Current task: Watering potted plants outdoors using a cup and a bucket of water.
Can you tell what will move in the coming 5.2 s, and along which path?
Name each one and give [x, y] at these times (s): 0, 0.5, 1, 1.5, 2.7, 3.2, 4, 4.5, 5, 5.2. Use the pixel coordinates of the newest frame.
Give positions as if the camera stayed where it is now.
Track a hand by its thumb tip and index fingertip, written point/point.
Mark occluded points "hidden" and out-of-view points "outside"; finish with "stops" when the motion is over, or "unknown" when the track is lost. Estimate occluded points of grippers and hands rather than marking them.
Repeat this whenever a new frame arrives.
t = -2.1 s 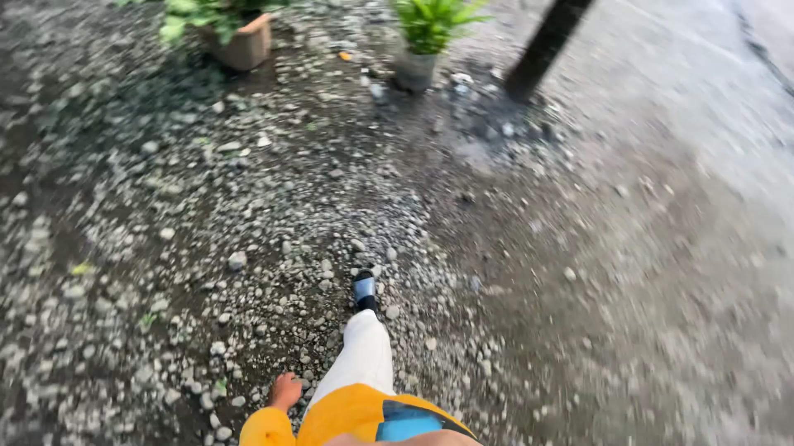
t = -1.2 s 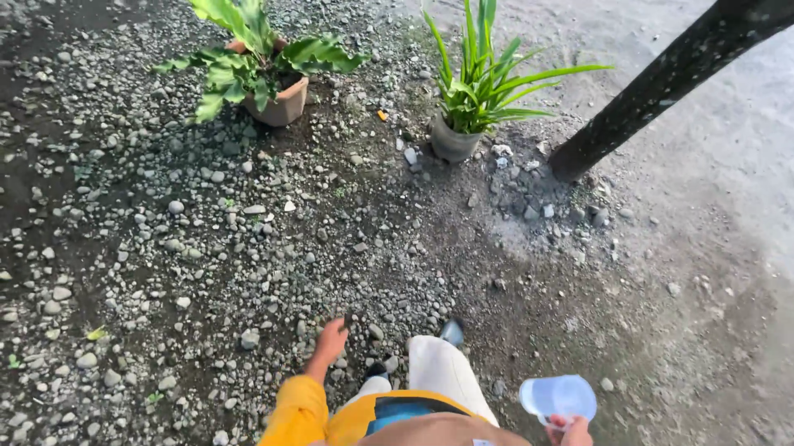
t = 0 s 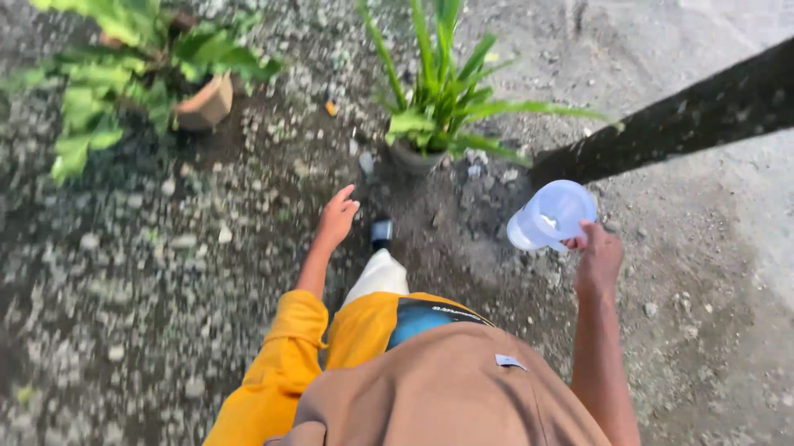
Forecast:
translucent plastic cup with handle: [552, 216] [533, 90] [524, 23] [526, 13] [498, 1] [506, 26] [490, 58] [478, 55] [466, 31] [462, 27]
left hand: [357, 206]/[352, 187] [457, 89]/[462, 71] [478, 56]/[484, 62] [483, 37]/[488, 41] [451, 39]/[455, 49] [408, 101]/[405, 94] [400, 150]/[394, 147] [406, 104]/[406, 101] [434, 85]/[436, 81] [437, 77]/[442, 78]
right hand: [587, 217]/[577, 243] [553, 86]/[549, 122] [536, 9]/[554, 47] outside/[544, 23] outside/[515, 14] [524, 16]/[523, 46] [496, 53]/[514, 79] [480, 46]/[499, 75] [469, 21]/[491, 52] [464, 18]/[487, 50]

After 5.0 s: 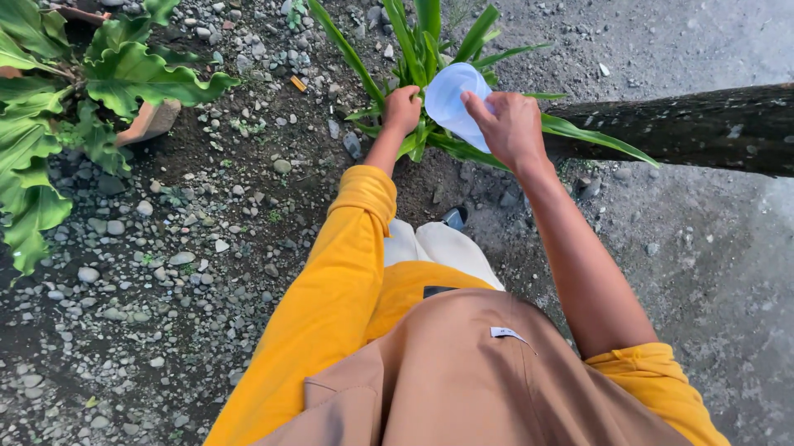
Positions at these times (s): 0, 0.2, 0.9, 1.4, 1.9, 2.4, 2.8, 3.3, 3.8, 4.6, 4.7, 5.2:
translucent plastic cup with handle: [459, 105] [453, 98] [456, 94] [449, 78] [466, 95] [460, 105] [462, 102] [498, 117] [511, 120] [528, 130] [529, 129] [532, 118]
left hand: [419, 97]/[420, 87] [422, 92]/[428, 89] [407, 91]/[411, 89] [393, 89]/[409, 77] [368, 100]/[369, 74] [386, 128]/[386, 115] [423, 107]/[432, 90] [429, 109]/[431, 100] [399, 153]/[365, 148] [408, 123]/[406, 117] [407, 122]/[405, 116] [398, 129]/[392, 124]
right hand: [463, 95]/[493, 129] [455, 90]/[488, 124] [459, 83]/[489, 118] [450, 70]/[482, 99] [472, 81]/[493, 114] [458, 108]/[490, 128] [456, 109]/[493, 127] [493, 117]/[520, 138] [503, 126]/[527, 143] [521, 134]/[545, 148] [521, 133]/[544, 150] [525, 121]/[546, 130]

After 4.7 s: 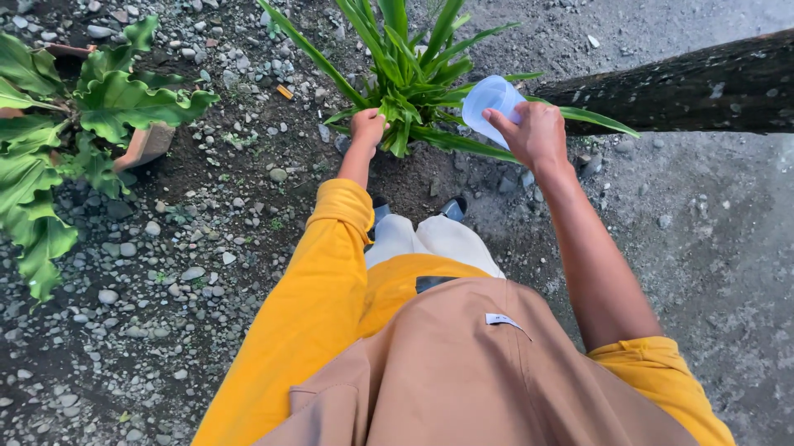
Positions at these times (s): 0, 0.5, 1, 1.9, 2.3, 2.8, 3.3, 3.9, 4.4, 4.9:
translucent plastic cup with handle: [494, 109] [495, 97] [511, 97] [523, 92] [482, 49] [469, 57] [458, 48] [466, 64] [468, 49] [477, 68]
left hand: [383, 116]/[380, 111] [375, 124]/[370, 119] [372, 135]/[356, 130] [376, 99]/[355, 82] [366, 26]/[334, 23] [357, 0]/[357, 3] [347, 10]/[351, 8] stops
right hand: [486, 114]/[513, 128] [487, 101]/[513, 108] [502, 96]/[528, 102] [520, 95]/[542, 111] [477, 58]/[502, 80] [465, 58]/[491, 84] [452, 57]/[480, 78] [460, 63]/[486, 90] [459, 56]/[484, 82] [468, 69]/[494, 96]

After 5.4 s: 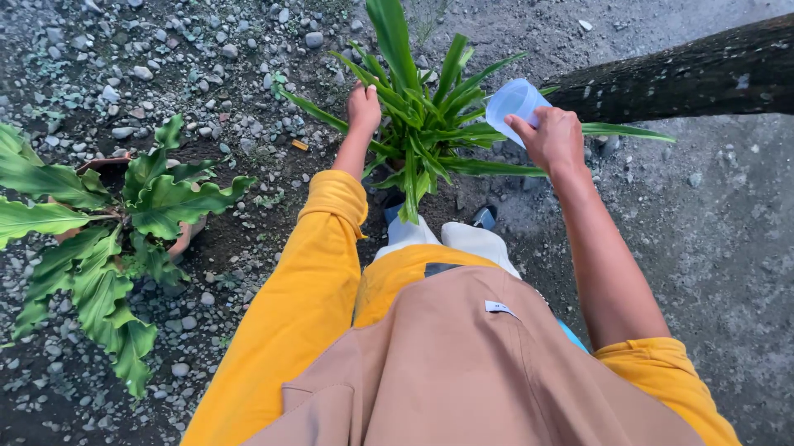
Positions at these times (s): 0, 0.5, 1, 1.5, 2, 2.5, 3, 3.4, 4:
translucent plastic cup with handle: [517, 111] [525, 113] [531, 107] [531, 112] [532, 124] [523, 122] [501, 95] [503, 81] [497, 60]
left hand: [373, 87]/[374, 83] [370, 89]/[373, 83] [372, 89]/[375, 83] [369, 90]/[370, 85] [372, 89]/[374, 84] [375, 90]/[383, 83] [434, 104]/[439, 100] [439, 89]/[438, 78] [438, 74]/[444, 66]
right hand: [509, 120]/[534, 137] [517, 116]/[545, 135] [522, 116]/[548, 134] [523, 120]/[549, 137] [522, 130]/[547, 148] [499, 134]/[532, 148] [473, 112]/[506, 122] [467, 100]/[505, 107] [463, 78]/[503, 82]

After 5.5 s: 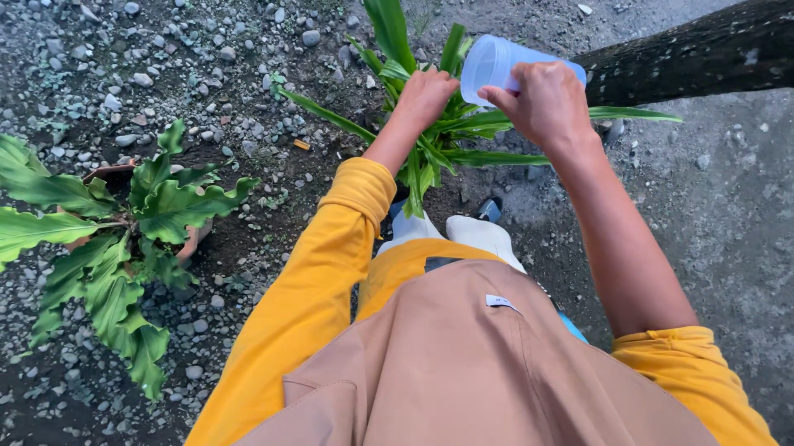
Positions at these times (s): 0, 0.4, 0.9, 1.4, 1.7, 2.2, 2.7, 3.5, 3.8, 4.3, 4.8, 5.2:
translucent plastic cup with handle: [521, 73] [522, 86] [533, 95] [524, 95] [523, 93] [543, 105] [557, 99] [552, 84] [528, 94] [514, 90] [506, 108] [500, 113]
left hand: [447, 90]/[450, 89] [453, 95]/[457, 95] [461, 104]/[470, 101] [450, 111]/[457, 110] [450, 108]/[452, 109] [438, 108]/[447, 100] [429, 107]/[440, 101] [423, 110]/[433, 103] [427, 107]/[434, 103] [434, 103]/[436, 105] [415, 117]/[421, 111] [422, 124]/[426, 120]
right hand: [485, 95]/[524, 99] [489, 109]/[527, 114] [502, 115]/[537, 125] [485, 118]/[522, 124] [491, 114]/[525, 121] [514, 122]/[550, 133] [521, 114]/[557, 125] [519, 96]/[554, 109] [491, 115]/[528, 120] [470, 115]/[506, 119] [471, 133]/[503, 136] [460, 141]/[490, 143]

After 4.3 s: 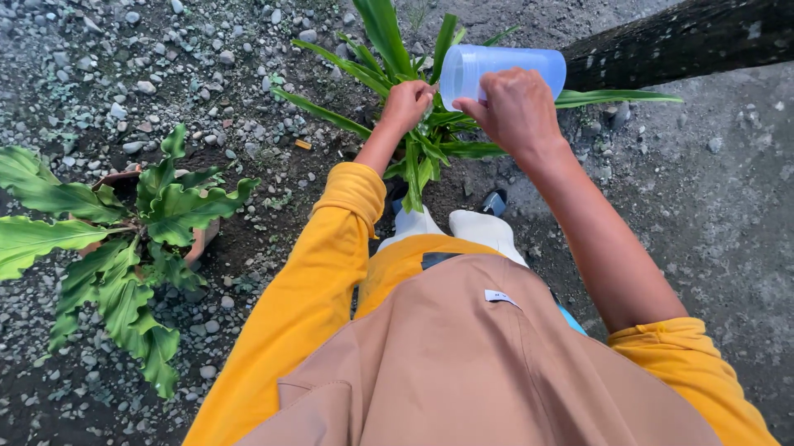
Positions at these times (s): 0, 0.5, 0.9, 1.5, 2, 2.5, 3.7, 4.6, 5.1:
translucent plastic cup with handle: [502, 77] [496, 96] [491, 102] [495, 105] [535, 115] [542, 113] [558, 181] [593, 301] outside
left hand: [427, 96]/[429, 97] [410, 111]/[416, 104] [417, 117]/[421, 113] [415, 114]/[420, 112] [417, 116]/[422, 112] [414, 120]/[418, 116] [404, 151]/[407, 146] [375, 213]/[351, 187] [409, 267]/[396, 244]
right hand: [459, 104]/[496, 107] [462, 123]/[494, 125] [452, 132]/[482, 132] [466, 131]/[497, 134] [495, 141]/[524, 146] [499, 139]/[527, 141] [548, 189]/[566, 214] [582, 304]/[591, 310] outside

